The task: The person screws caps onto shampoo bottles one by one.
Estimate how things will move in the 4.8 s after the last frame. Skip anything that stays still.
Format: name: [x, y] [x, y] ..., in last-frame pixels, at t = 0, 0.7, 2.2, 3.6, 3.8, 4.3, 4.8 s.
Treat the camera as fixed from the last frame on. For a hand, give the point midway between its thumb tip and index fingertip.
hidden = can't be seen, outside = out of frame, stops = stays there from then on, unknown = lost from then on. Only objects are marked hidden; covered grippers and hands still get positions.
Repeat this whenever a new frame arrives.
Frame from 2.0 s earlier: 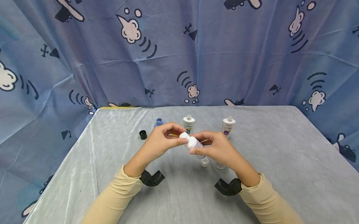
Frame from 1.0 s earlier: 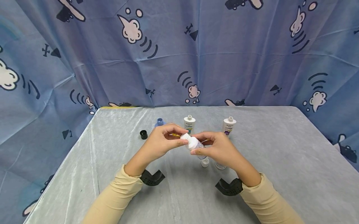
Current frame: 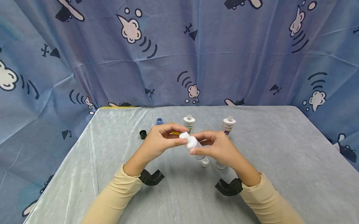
small white bottle: [195, 147] [194, 149] [183, 143] [172, 146] [172, 148] stops
white screw cap: [184, 136] [183, 137] [177, 132] [171, 135] [171, 137] stops
left hand: [193, 137] [192, 138] [186, 132] [180, 136] [180, 138] stops
right hand: [196, 145] [194, 147] [197, 140] [199, 139] stops

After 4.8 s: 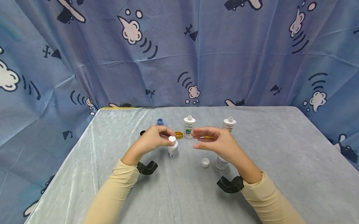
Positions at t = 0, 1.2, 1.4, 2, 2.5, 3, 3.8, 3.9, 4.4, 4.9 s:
white screw cap: [205, 162] [205, 162] [205, 162] [205, 162] [205, 162] [206, 163] [206, 162] [206, 163] [205, 161] [203, 150]
left hand: [181, 141] [198, 139] [203, 143] [215, 154] [218, 157] [216, 162] [215, 163] [215, 164] [214, 163] [212, 150]
right hand: [199, 139] [210, 134] [217, 135] [233, 145] [231, 152] [230, 155] [228, 156] [228, 156] [227, 156] [226, 153]

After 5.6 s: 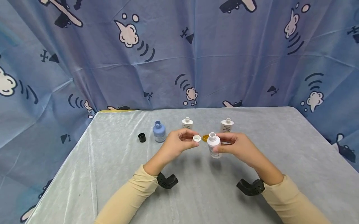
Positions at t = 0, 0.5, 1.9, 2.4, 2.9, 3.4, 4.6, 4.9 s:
small white bottle: [214, 146] [215, 149] [214, 149] [214, 150] [214, 152] stops
right hand: [218, 142] [217, 146] [215, 145] [216, 146] [214, 148] stops

